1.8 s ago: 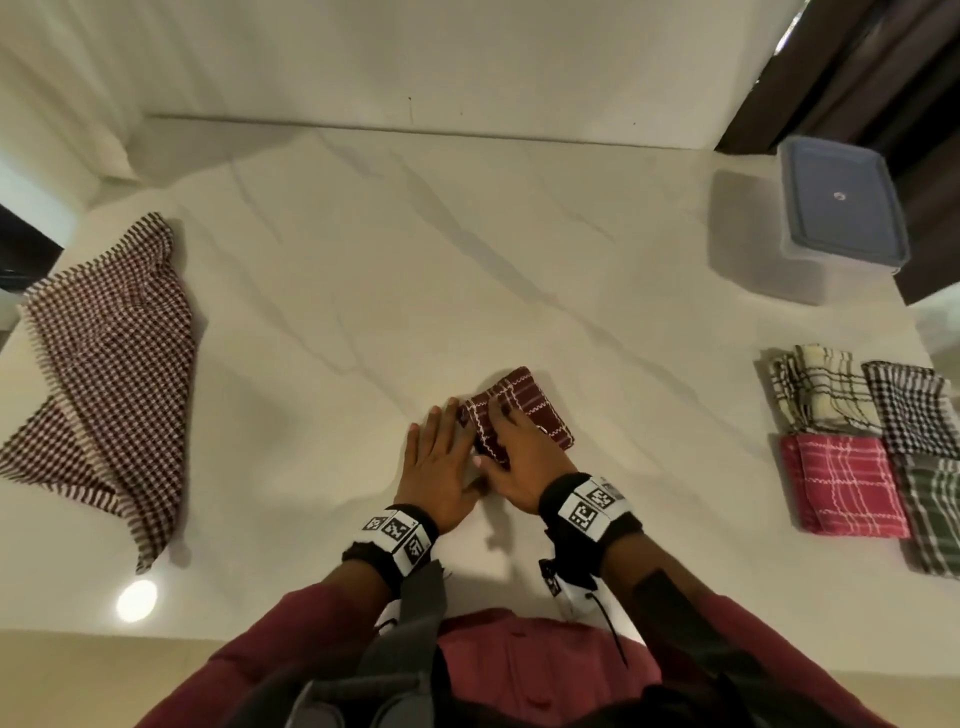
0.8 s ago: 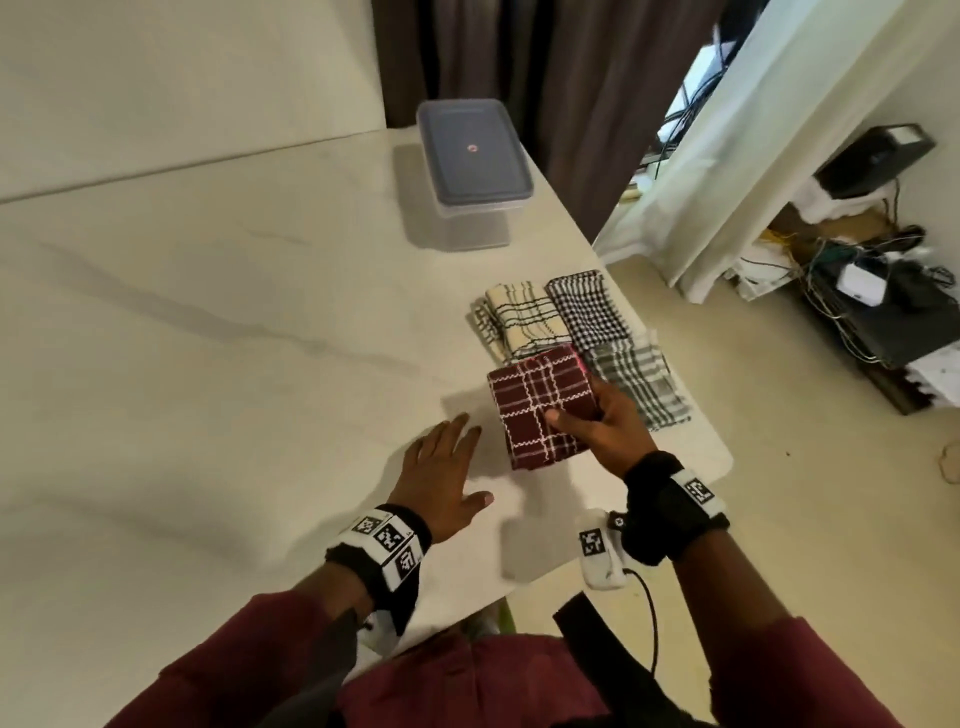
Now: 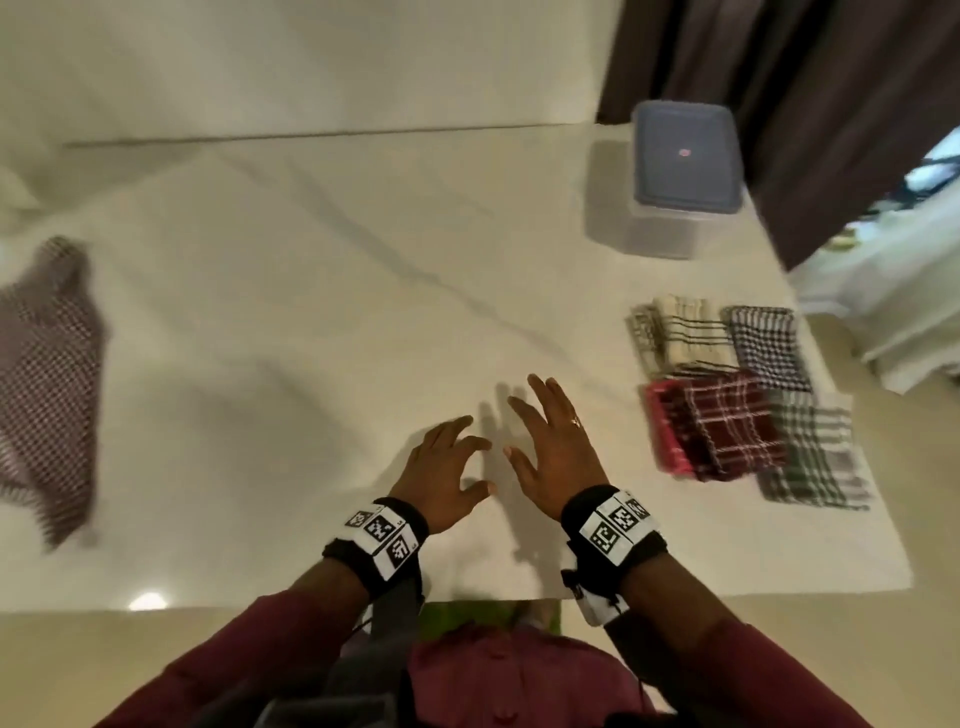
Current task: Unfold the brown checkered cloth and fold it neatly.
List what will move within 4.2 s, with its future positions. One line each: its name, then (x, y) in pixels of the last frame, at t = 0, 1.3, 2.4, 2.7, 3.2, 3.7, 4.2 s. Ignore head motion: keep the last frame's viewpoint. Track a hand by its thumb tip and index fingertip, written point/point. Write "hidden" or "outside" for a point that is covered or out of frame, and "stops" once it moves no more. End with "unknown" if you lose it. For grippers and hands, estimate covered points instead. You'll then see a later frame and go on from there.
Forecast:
brown checkered cloth: (48, 383) (45, 385) (400, 101) (382, 99) outside (400, 317) (417, 373)
left hand: (498, 483)/(494, 442) (199, 340)/(211, 308) outside outside outside (314, 427)/(320, 426) (335, 462)/(341, 425)
right hand: (513, 451)/(516, 401) (209, 350)/(210, 327) outside outside outside (488, 413)/(473, 400) (437, 459)/(449, 445)

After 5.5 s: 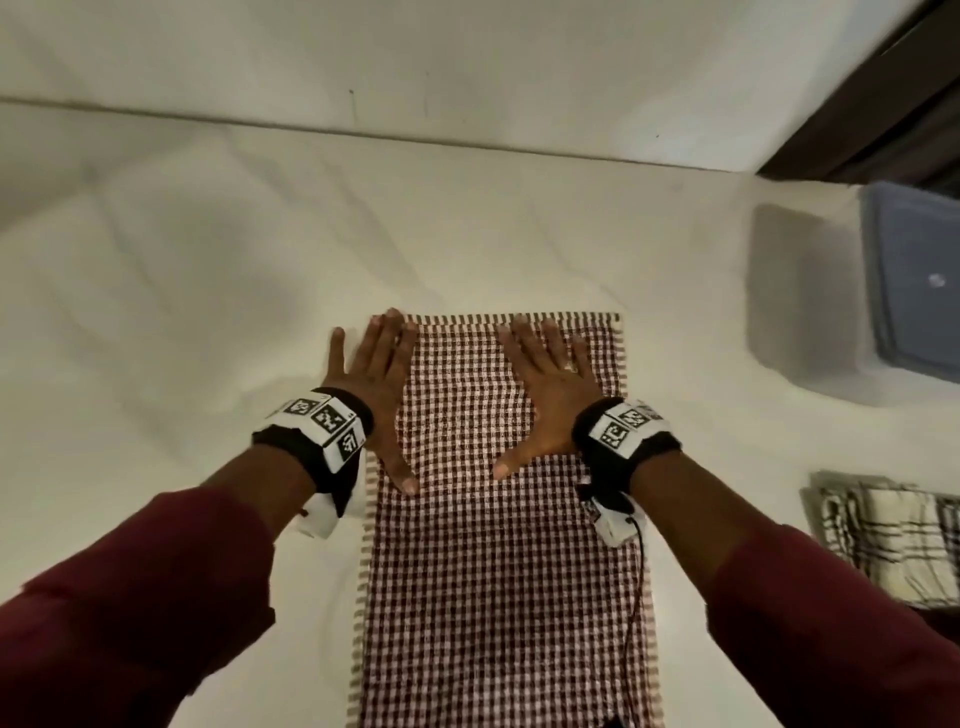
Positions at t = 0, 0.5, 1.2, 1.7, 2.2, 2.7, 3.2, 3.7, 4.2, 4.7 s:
brown checkered cloth: (502, 533) (502, 533) (502, 533) (502, 533) (498, 602) (525, 726) (518, 646) (508, 566) (489, 570) (489, 570)
left hand: (422, 490)/(405, 320) (417, 642)/(420, 462) outside/(412, 617) outside/(406, 636) outside outside (349, 630)/(361, 635) (382, 450)/(380, 456) (426, 515)/(385, 399) (400, 667)/(404, 459)
right hand: (492, 476)/(502, 330) (400, 705)/(430, 489) outside/(449, 618) outside/(601, 683) outside outside (682, 610)/(685, 597) (639, 455)/(668, 496) (529, 505)/(593, 399) (473, 658)/(472, 470)

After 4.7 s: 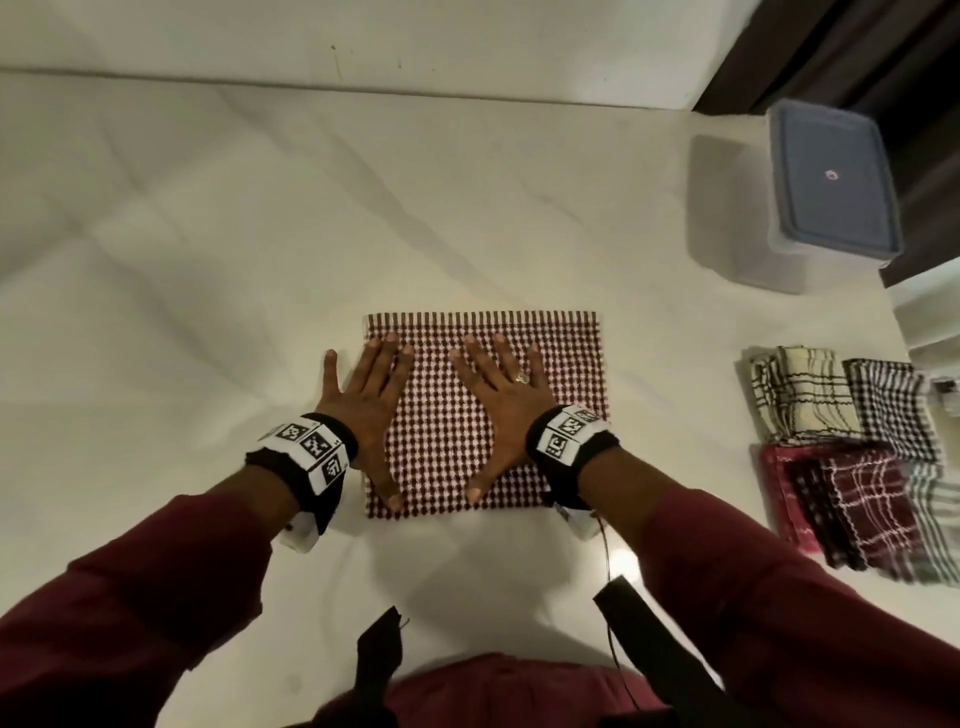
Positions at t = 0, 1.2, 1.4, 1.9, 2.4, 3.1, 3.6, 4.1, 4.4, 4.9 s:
brown checkered cloth: (483, 411) (485, 416) (483, 407) (489, 444) (498, 412) (492, 414) (492, 414) (484, 425) (446, 434) (437, 426)
left hand: (407, 503)/(400, 347) (405, 485)/(399, 478) (396, 465)/(387, 464) (383, 430)/(371, 438) (401, 350)/(401, 344) (447, 427)/(440, 370) (456, 446)/(430, 380) (454, 460)/(419, 386) (477, 481)/(446, 408) (471, 487)/(449, 412)
right hand: (467, 493)/(457, 353) (583, 503)/(560, 485) (594, 479)/(587, 465) (598, 431)/(599, 426) (607, 373)/(599, 369) (444, 426)/(447, 368) (507, 426)/(540, 372) (552, 435)/(594, 403) (505, 428)/(513, 381) (453, 445)/(456, 409)

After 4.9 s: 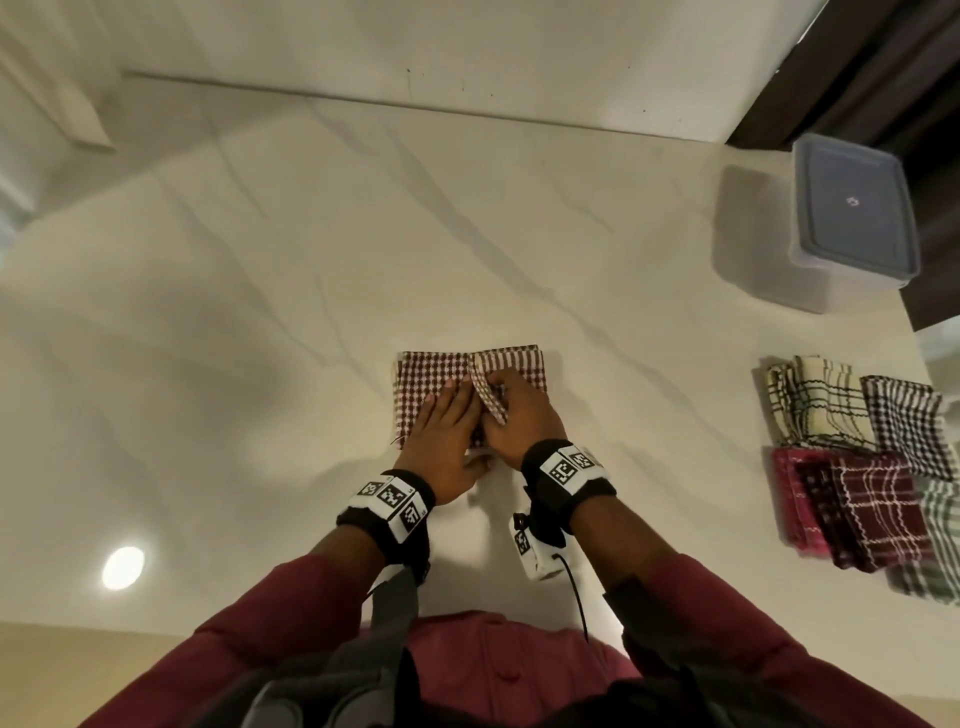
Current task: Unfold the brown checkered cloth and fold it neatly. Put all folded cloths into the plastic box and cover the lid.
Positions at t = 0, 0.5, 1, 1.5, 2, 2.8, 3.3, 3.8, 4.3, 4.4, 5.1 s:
brown checkered cloth: (468, 390) (468, 398) (484, 393) (521, 394) (527, 396) (625, 483) outside (959, 539) (950, 538) stops
blue-grey plastic lid: (854, 203) (854, 203) (854, 203) (854, 203) (854, 203) (854, 203) (854, 203) (854, 203) (854, 203) (854, 203) (759, 243)
clear plastic box: (822, 270) (822, 270) (822, 270) (822, 270) (822, 270) (822, 270) (822, 270) (822, 270) (822, 270) (822, 270) (723, 300)
left hand: (492, 452)/(479, 384) (436, 411)/(385, 378) (469, 392)/(436, 357) (540, 391)/(527, 361) (531, 405)/(523, 358) (605, 505)/(589, 429) (724, 546)/(750, 506) (847, 486)/(871, 458) (834, 271)/(795, 236) (829, 250)/(781, 223) (743, 320)/(704, 277)
right hand: (481, 409)/(486, 380) (473, 423)/(486, 363) (477, 427)/(495, 364) (538, 373)/(522, 377) (534, 373)/(528, 383) (630, 470)/(651, 464) outside outside (887, 243)/(930, 201) (870, 236)/(924, 200) (786, 316)/(817, 266)

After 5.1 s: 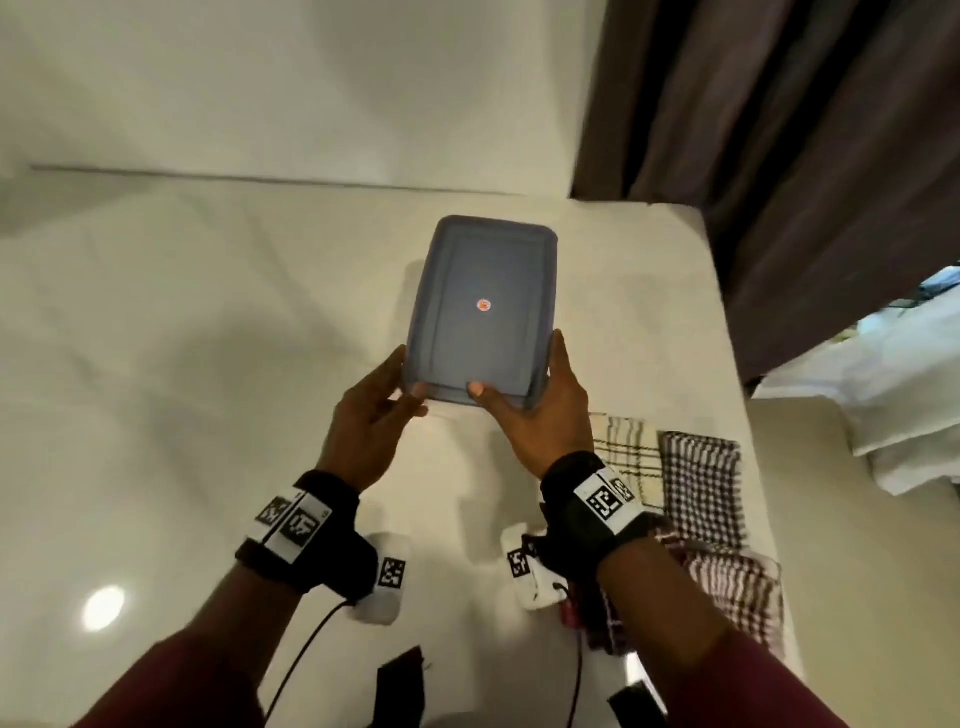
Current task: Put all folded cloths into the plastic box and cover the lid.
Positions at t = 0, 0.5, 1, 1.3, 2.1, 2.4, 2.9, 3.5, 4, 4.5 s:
dark red plaid cloth: (612, 618) (612, 618) (612, 618) (612, 618) (612, 618) (612, 618) (612, 618) (638, 587) (620, 580) (457, 544)
brown checkered cloth: (738, 597) (738, 597) (738, 597) (738, 597) (738, 597) (738, 597) (738, 597) (731, 618) (702, 632) (629, 558)
pink plaid cloth: (569, 612) (569, 612) (569, 612) (569, 612) (569, 612) (569, 612) (569, 612) (575, 589) (571, 573) (414, 467)
blue-grey plastic lid: (483, 306) (233, 420) (206, 425) (117, 381) (141, 423) (170, 446) stops
clear plastic box: (477, 360) (270, 463) (271, 452) (293, 432) stops
left hand: (428, 388)/(420, 342) (151, 519)/(149, 469) (125, 547)/(130, 469) (82, 515)/(53, 435) (79, 491)/(117, 506) (74, 499)/(85, 533) (302, 623)/(300, 633) (632, 573)/(570, 546) (649, 610)/(608, 574) (467, 548)/(472, 504)
right hand: (476, 382)/(539, 328) (207, 514)/(273, 439) (162, 505)/(235, 465) (33, 500)/(71, 428) (145, 544)/(164, 522) (125, 556)/(148, 522) (345, 623)/(363, 604) (752, 661)/(797, 656) (706, 637)/(725, 638) (636, 583)/(657, 539)

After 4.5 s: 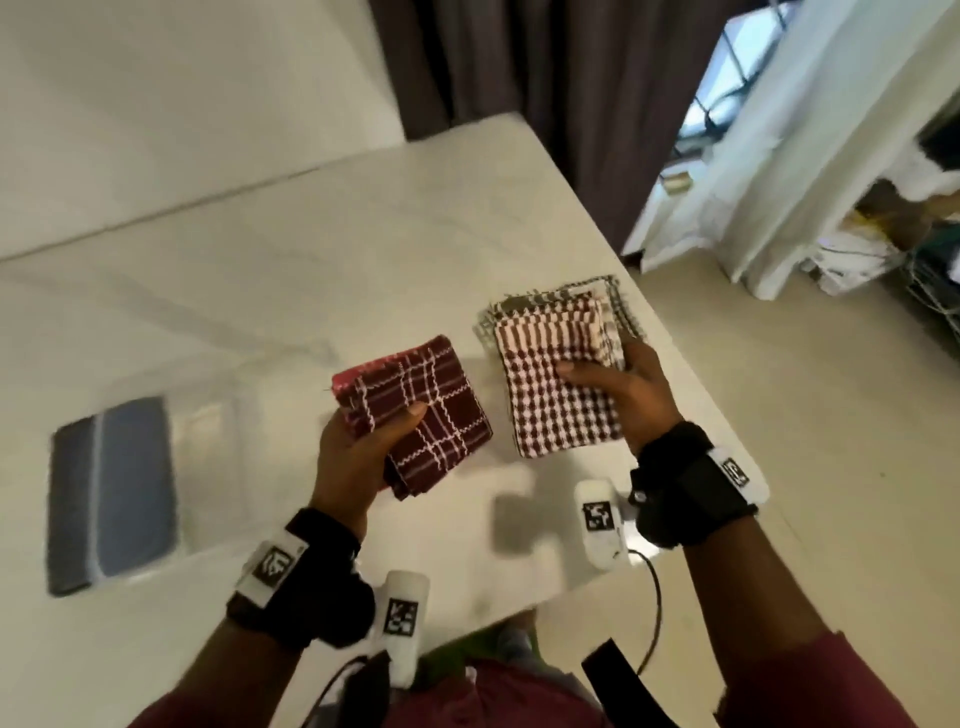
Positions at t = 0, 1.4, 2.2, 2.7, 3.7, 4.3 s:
dark red plaid cloth: (417, 416) outside outside outside outside outside
brown checkered cloth: (558, 375) outside (138, 409) (213, 439) hidden (103, 461)
pink plaid cloth: (357, 378) outside outside outside outside outside
green and white plaid cloth: (600, 300) outside outside outside outside (154, 496)
left hand: (425, 412)/(416, 383) outside outside outside outside outside
right hand: (561, 376)/(565, 341) outside (153, 436)/(136, 401) (208, 465)/(200, 438) outside (179, 517)/(155, 486)

